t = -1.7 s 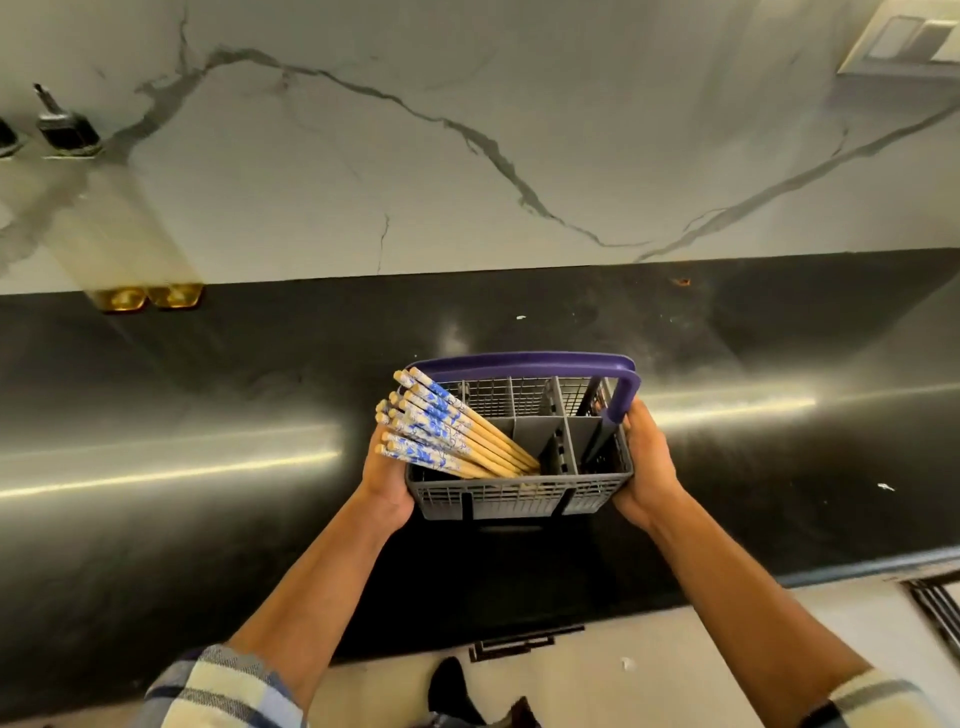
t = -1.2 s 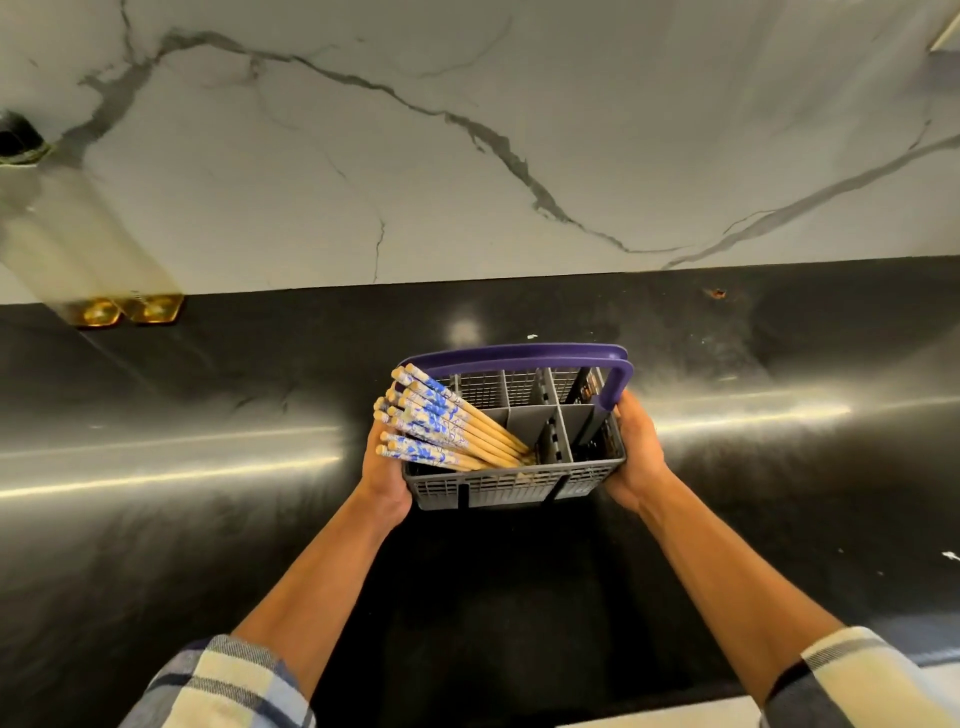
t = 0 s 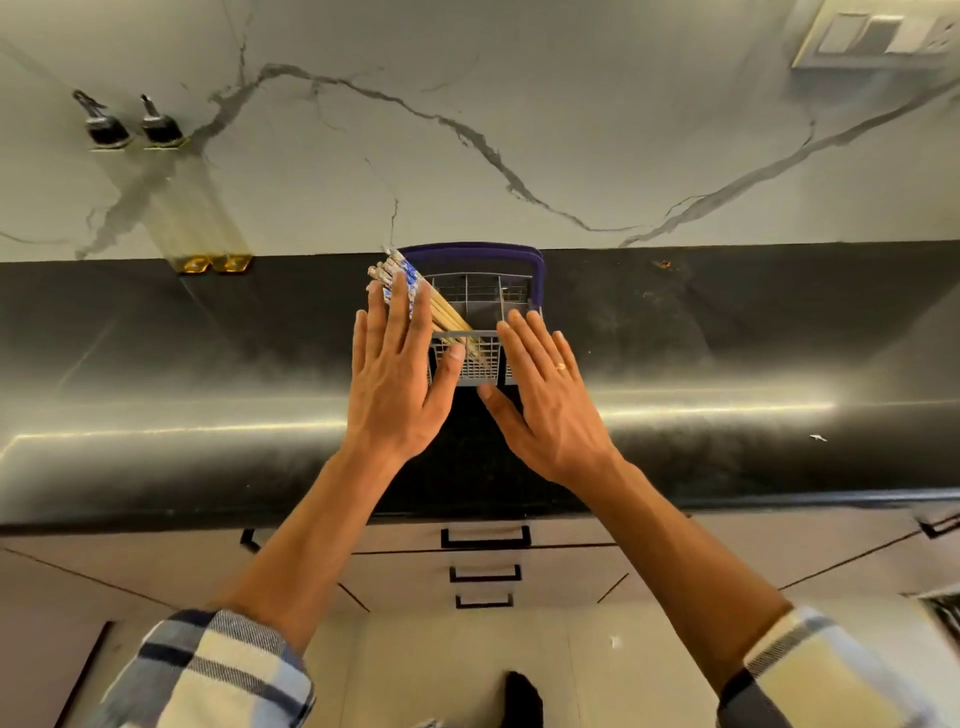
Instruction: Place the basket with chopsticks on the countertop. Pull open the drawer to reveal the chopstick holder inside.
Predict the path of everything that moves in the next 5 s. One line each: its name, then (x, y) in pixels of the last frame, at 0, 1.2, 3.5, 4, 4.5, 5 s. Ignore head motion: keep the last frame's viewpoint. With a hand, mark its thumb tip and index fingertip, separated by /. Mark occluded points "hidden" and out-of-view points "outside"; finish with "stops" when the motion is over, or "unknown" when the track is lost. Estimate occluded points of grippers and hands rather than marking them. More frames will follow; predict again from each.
kitchen drawer with black handle: (486, 536) (475, 536) hidden hidden (484, 571) (484, 571)
left hand: (457, 351)/(419, 288) (450, 586)/(457, 544) unknown
right hand: (488, 389)/(505, 326) (499, 581)/(487, 550) unknown

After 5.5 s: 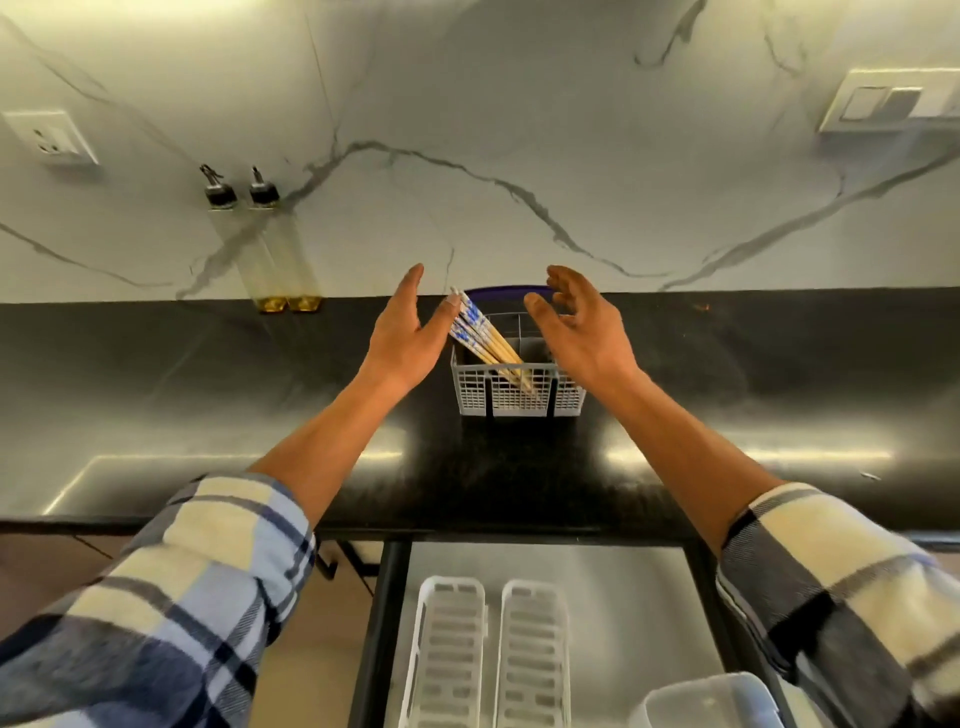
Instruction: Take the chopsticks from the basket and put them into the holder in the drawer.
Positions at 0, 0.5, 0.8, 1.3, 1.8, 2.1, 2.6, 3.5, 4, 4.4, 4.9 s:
pair of wooden chopsticks with blue-white tops: hidden hidden hidden hidden (475, 342) (451, 321) (397, 220) (442, 386) (435, 635) (432, 675) (435, 692)
pair of wooden chopsticks with blue-white tops: hidden hidden hidden hidden (489, 331) (492, 322) (489, 244) (502, 440) (518, 640) (509, 676) (507, 695)
left hand: (457, 296)/(420, 263) (440, 323)/(405, 282) (451, 327)/(434, 322) (480, 335)/(483, 345) (466, 324)/(473, 342) (435, 296)/(441, 308) (389, 174)/(393, 185) (440, 354)/(442, 360) (444, 594)/(441, 602) (443, 632)/(440, 641) (453, 648)/(447, 652)
right hand: (532, 293)/(551, 264) (480, 335)/(502, 302) (484, 334)/(496, 307) (486, 326)/(485, 331) (489, 324)/(487, 327) (479, 303)/(482, 302) (487, 207)/(489, 211) (497, 408)/(500, 411) (518, 600)/(520, 606) (505, 636)/(507, 641) (505, 644)/(507, 647)

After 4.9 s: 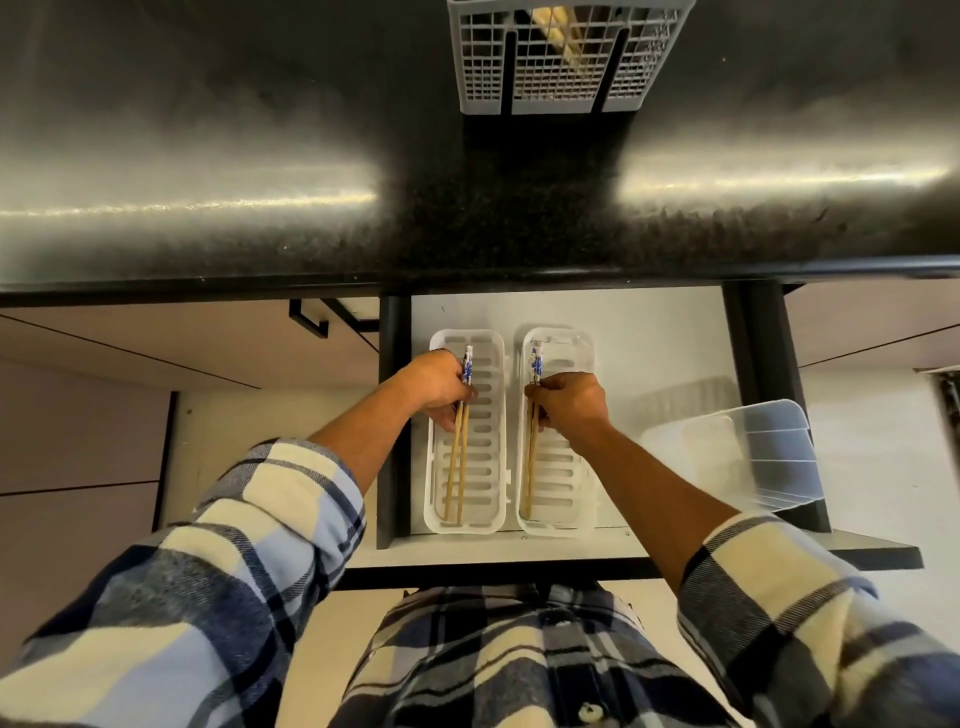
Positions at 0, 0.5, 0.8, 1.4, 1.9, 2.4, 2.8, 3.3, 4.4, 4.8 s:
pair of wooden chopsticks with blue-white tops: (459, 434) (456, 438) (455, 441) (456, 439) (440, 440) (440, 439) (439, 438) (437, 435) (431, 446) (431, 446)
left hand: (474, 397)/(467, 400) (454, 406)/(454, 406) (451, 396)/(448, 395) (463, 444)/(466, 417) (441, 459)/(448, 416) (432, 460)/(445, 414) (432, 471)/(448, 414) (432, 470)/(446, 411) (493, 71)/outside outside
right hand: (528, 391)/(531, 393) (532, 395)/(531, 401) (533, 396)/(530, 399) (540, 412)/(535, 410) (546, 430)/(535, 417) (544, 426)/(533, 414) (542, 427)/(533, 416) (540, 429)/(531, 417) outside outside

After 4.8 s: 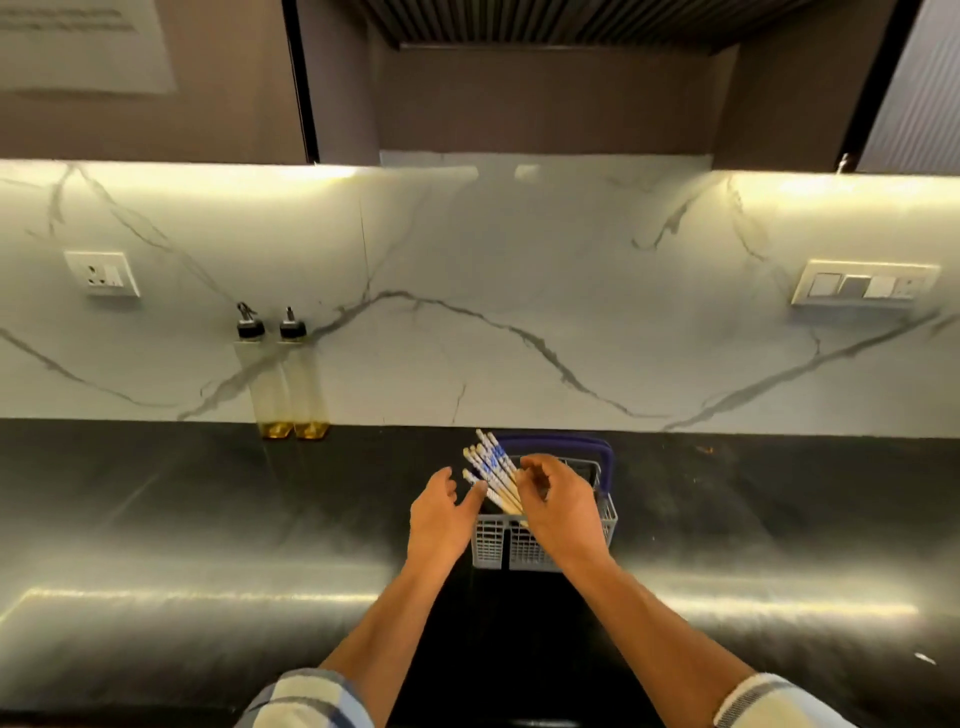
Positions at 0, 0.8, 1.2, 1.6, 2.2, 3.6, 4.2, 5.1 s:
pair of wooden chopsticks with blue-white tops: hidden (497, 496) (496, 491) (484, 430) (491, 613) outside outside outside
pair of wooden chopsticks with blue-white tops: hidden (509, 478) (519, 469) (542, 419) (578, 594) outside stops
left hand: (484, 483)/(448, 466) (492, 479)/(498, 490) (486, 471)/(493, 472) (461, 392)/(462, 393) (475, 556)/(478, 560) outside outside outside
right hand: (521, 472)/(520, 460) (510, 471)/(507, 472) (513, 460)/(509, 460) (533, 400)/(532, 398) (577, 574)/(573, 572) outside outside outside

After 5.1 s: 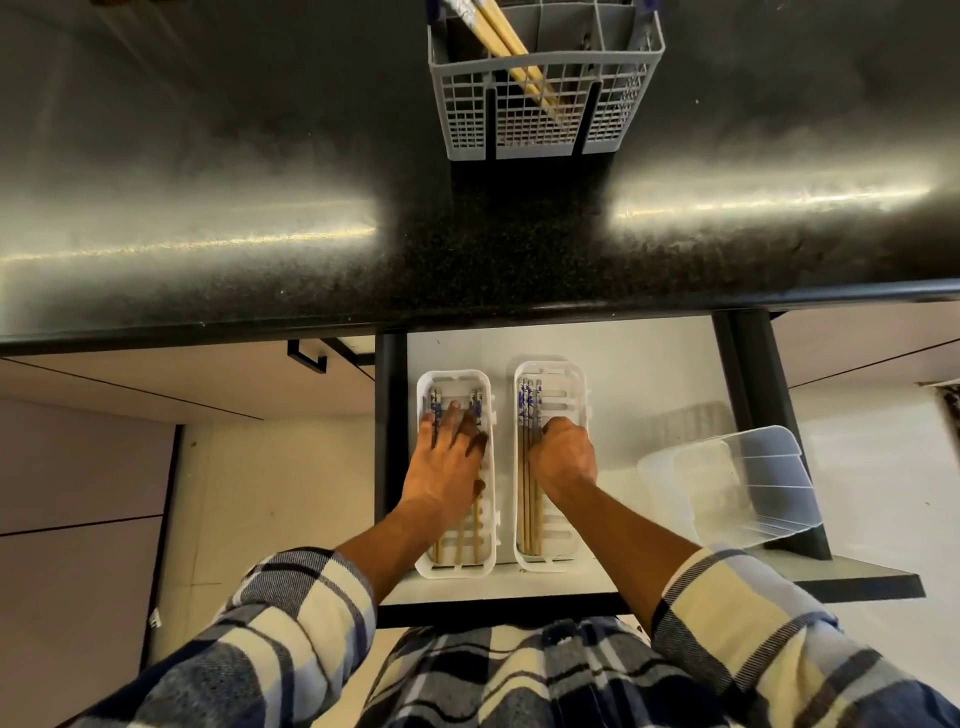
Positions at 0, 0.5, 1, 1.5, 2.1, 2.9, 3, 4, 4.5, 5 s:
pair of wooden chopsticks with blue-white tops: (477, 476) (440, 477) (441, 478) (441, 480) hidden hidden hidden hidden hidden hidden
left hand: (483, 474)/(481, 418) (456, 474)/(446, 412) (440, 482)/(441, 427) (447, 490)/(440, 434) (461, 117)/(418, 87) outside/(437, 37) (472, 5)/(462, 38) outside outside outside
right hand: (547, 443)/(545, 442) (550, 453)/(544, 447) (546, 458)/(548, 452) (548, 450)/(544, 457) (551, 161)/(551, 175) outside outside outside outside outside

